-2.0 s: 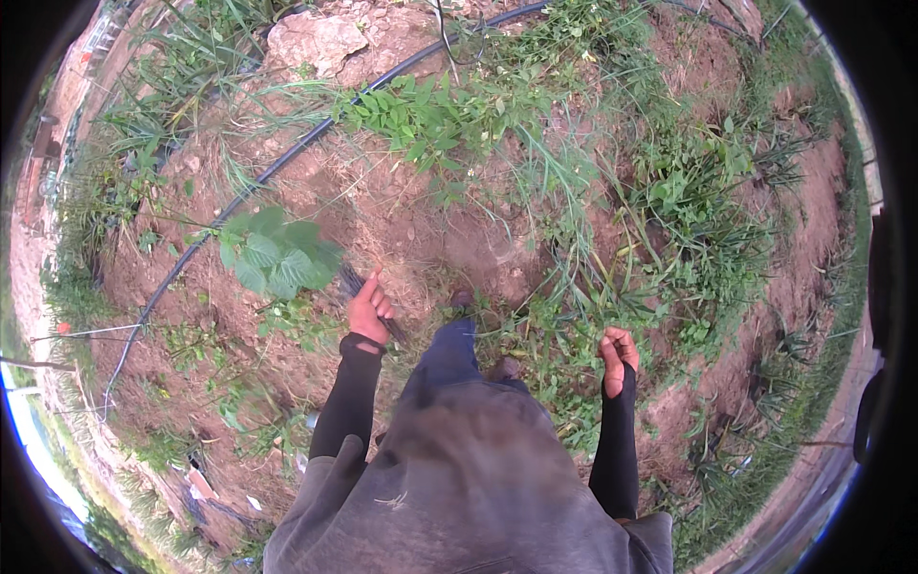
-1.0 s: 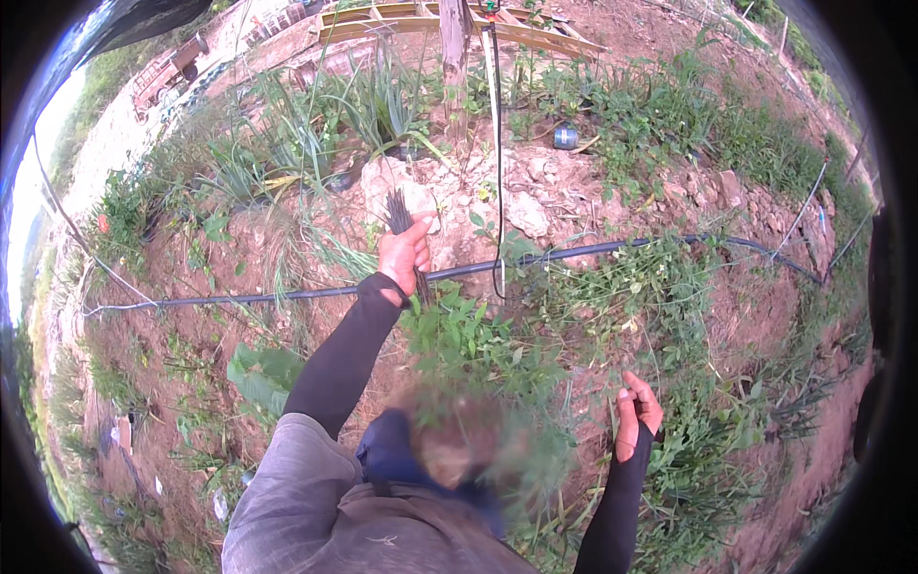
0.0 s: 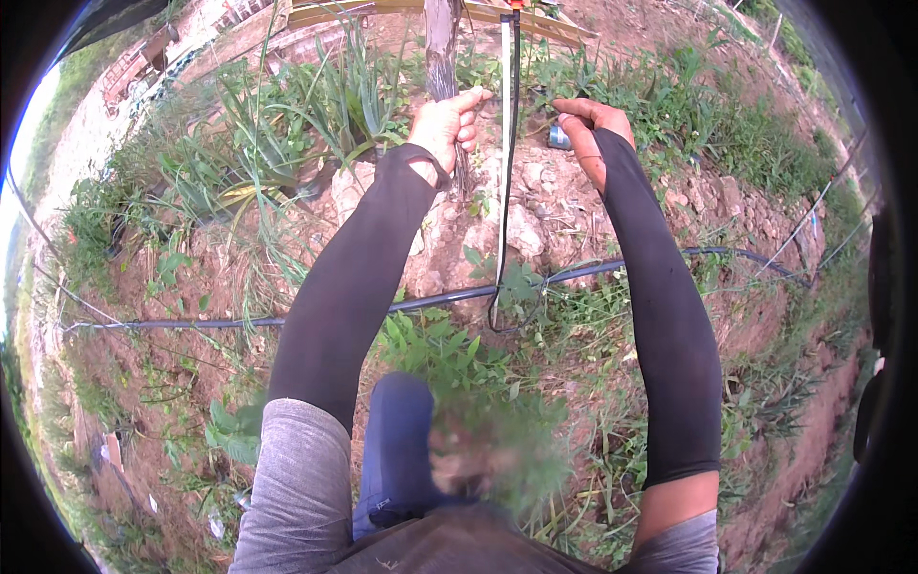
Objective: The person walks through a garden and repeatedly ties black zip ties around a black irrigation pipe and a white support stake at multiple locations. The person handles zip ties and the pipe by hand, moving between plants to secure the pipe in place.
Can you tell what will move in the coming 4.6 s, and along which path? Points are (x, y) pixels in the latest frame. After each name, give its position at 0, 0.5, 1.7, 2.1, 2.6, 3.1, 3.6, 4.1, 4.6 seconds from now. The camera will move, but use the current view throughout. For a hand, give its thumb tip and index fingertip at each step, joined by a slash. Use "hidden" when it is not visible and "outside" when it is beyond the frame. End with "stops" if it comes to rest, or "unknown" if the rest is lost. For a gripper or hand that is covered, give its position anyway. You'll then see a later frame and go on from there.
bundle of black zip ties: (450, 122) (459, 120) (477, 99) (465, 106) (479, 147) (485, 147) (464, 105) (459, 101) (487, 75)
single black zip tie: (549, 110) (515, 95) (497, 92) (502, 97) (503, 99) (513, 101) stops
left hand: (478, 90)/(489, 98) (482, 80)/(490, 81) (499, 97)/(497, 99) (498, 106)/(497, 104) (496, 96)/(502, 107) (508, 100)/(512, 108) (494, 90)/(499, 99) (485, 76)/(492, 87) (519, 74)/(516, 82)
right hand: (566, 120)/(559, 104) (540, 100)/(528, 90) (503, 91)/(508, 96) (516, 90)/(513, 95) (516, 104)/(510, 99) (526, 107)/(518, 98) (539, 103)/(534, 91) (537, 104)/(533, 93) (524, 111)/(526, 102)

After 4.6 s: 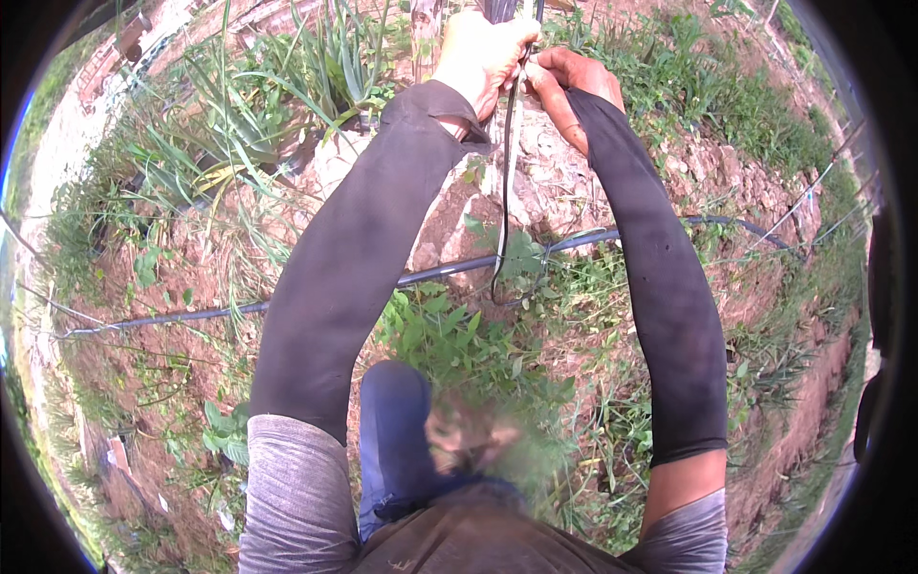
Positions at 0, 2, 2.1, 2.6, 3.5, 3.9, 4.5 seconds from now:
bundle of black zip ties: (496, 29) (491, 83) (493, 91) (480, 53) (484, 38) stops
left hand: (535, 29)/(531, 38) (519, 34)/(529, 49) (525, 41)/(531, 59) (526, 39)/(532, 59) (533, 44)/(525, 42) stops
right hand: (538, 71)/(537, 62) (549, 48)/(535, 36) (550, 45)/(531, 31) (550, 50)/(530, 34) (562, 47)/(562, 34) (555, 55)/(551, 40) (545, 48)/(546, 45)

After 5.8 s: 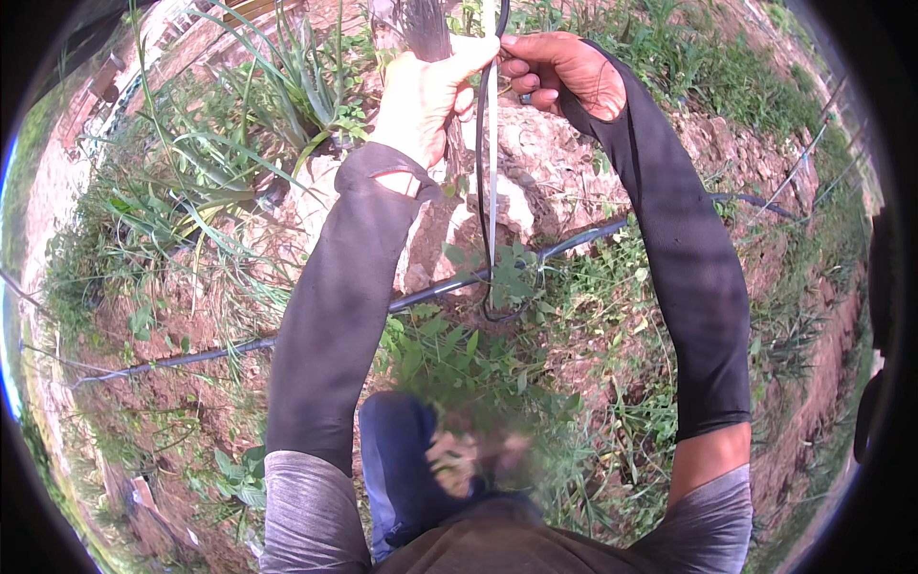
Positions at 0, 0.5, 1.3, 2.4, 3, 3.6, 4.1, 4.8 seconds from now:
bundle of black zip ties: (435, 57) (436, 59) (450, 76) (432, 82) (466, 63) (314, 371) outside (311, 530)
single black zip tie: (499, 49) (498, 48) (510, 48) (497, 44) (535, 32) hidden hidden hidden
left hand: (489, 47)/(487, 53) (484, 46)/(483, 50) (482, 48)/(491, 54) (483, 51)/(480, 64) (503, 48)/(494, 53) (320, 361)/(330, 360) outside (312, 533)/(320, 540)
right hand: (503, 41)/(502, 58) (510, 51)/(504, 33) (506, 41)/(497, 57) (523, 39)/(520, 45) (544, 23)/(555, 40) (652, 276)/(638, 276) (752, 291)/(741, 286) (291, 456)/(291, 450)

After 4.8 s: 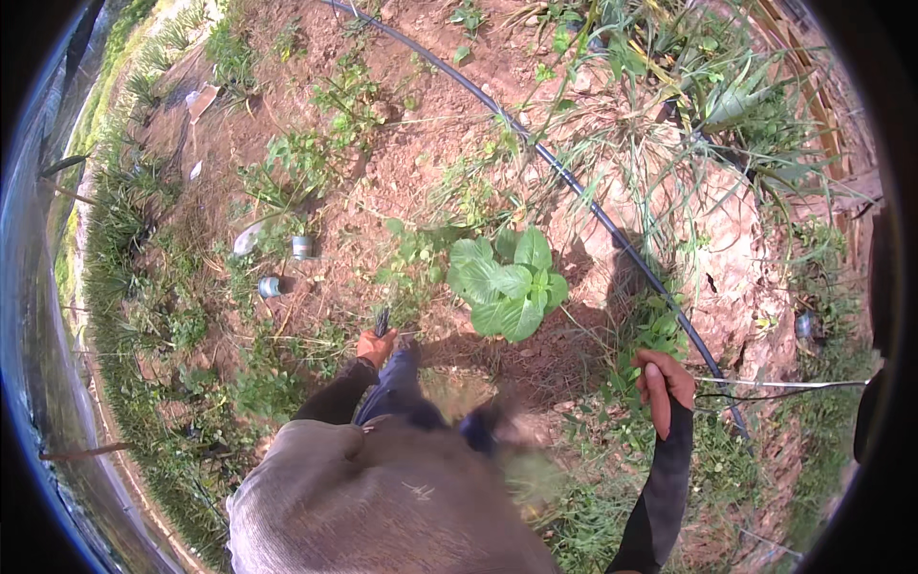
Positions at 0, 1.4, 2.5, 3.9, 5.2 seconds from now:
bundle of black zip ties: (380, 329) (296, 363) (304, 399) (390, 524) outside
left hand: (380, 332)/(373, 342) (309, 359)/(308, 366) (310, 391)/(318, 401) (385, 516)/(394, 513) (268, 571)/(272, 569)
right hand: (646, 362)/(637, 350) (481, 189)/(491, 196) (482, 141)/(488, 148) (424, 394)/(418, 386) (263, 571)/(268, 566)

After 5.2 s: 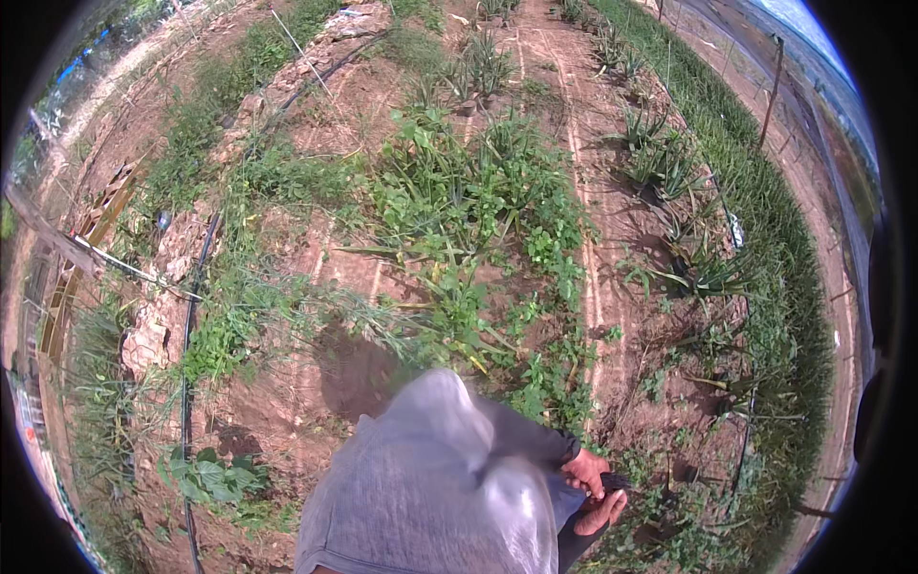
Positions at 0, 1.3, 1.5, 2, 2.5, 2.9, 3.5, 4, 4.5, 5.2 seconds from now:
bundle of black zip ties: (605, 481) (778, 439) (798, 399) (815, 375) (819, 346) (819, 364) (820, 366) (817, 351) (817, 383) (803, 403)
single black zip tie: hidden hidden hidden hidden hidden (822, 362) (816, 396) (818, 406) (802, 449) (790, 433)
left hand: (602, 499)/(595, 496) (780, 450)/(776, 450) (802, 409)/(797, 412) (818, 382)/(813, 384) (823, 355)/(819, 357) (825, 369)/(821, 374) (824, 373)/(823, 376) (819, 359)/(817, 363) (819, 390)/(815, 394) (803, 409)/(800, 407)
right hand: (622, 494)/(617, 489) (789, 452)/(788, 454) (807, 417)/(805, 419) (818, 385)/(817, 386) (831, 345)/(827, 345) (830, 356)/(827, 356) (821, 400)/(820, 397) (820, 410)/(817, 411) (803, 452)/(800, 452) (789, 441)/(789, 439)

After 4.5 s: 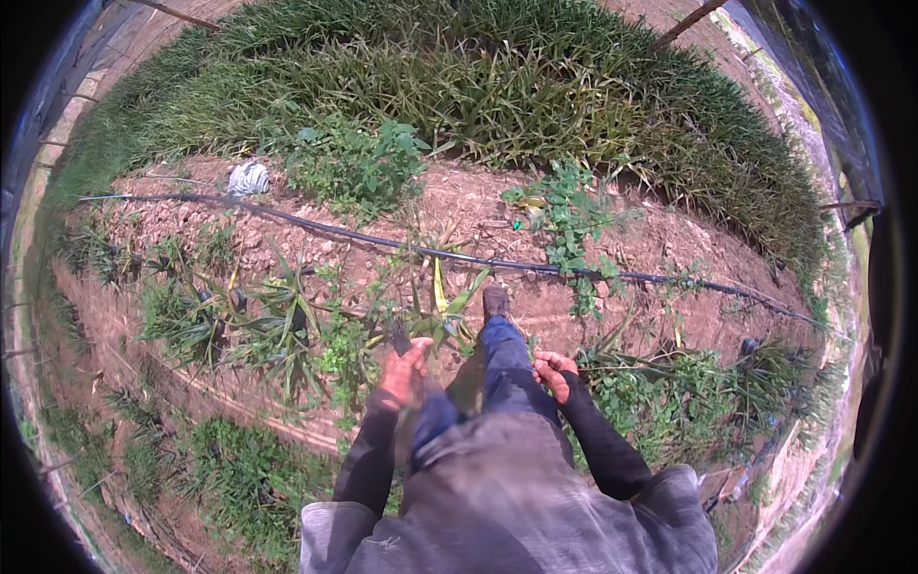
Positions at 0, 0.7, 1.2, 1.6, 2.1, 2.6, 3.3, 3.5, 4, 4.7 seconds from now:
bundle of black zip ties: (403, 349) (467, 221) (492, 218) (487, 225) (482, 223) (484, 225) (494, 229) (493, 226) (493, 220) (486, 210)
single black zip tie: (534, 352) (517, 230) (503, 224) (500, 231) (494, 236) (496, 232) (498, 232) (498, 231) (501, 229) (497, 223)
left hand: (420, 345)/(427, 342) (478, 226)/(473, 228) (487, 223)/(488, 216) (486, 232)/(483, 226) (495, 232)/(491, 233) (495, 233)/(494, 233) (496, 238)/(496, 235) (495, 235)/(498, 232) (496, 227)/(495, 227) (489, 220)/(486, 223)
right hand: (537, 366)/(535, 357) (530, 241)/(527, 235) (509, 229)/(507, 224) (507, 235)/(506, 231) (495, 240)/(496, 240) (500, 240)/(500, 232) (497, 227)/(497, 229) (497, 228)/(499, 226) (502, 235)/(504, 230) (507, 231)/(505, 224)

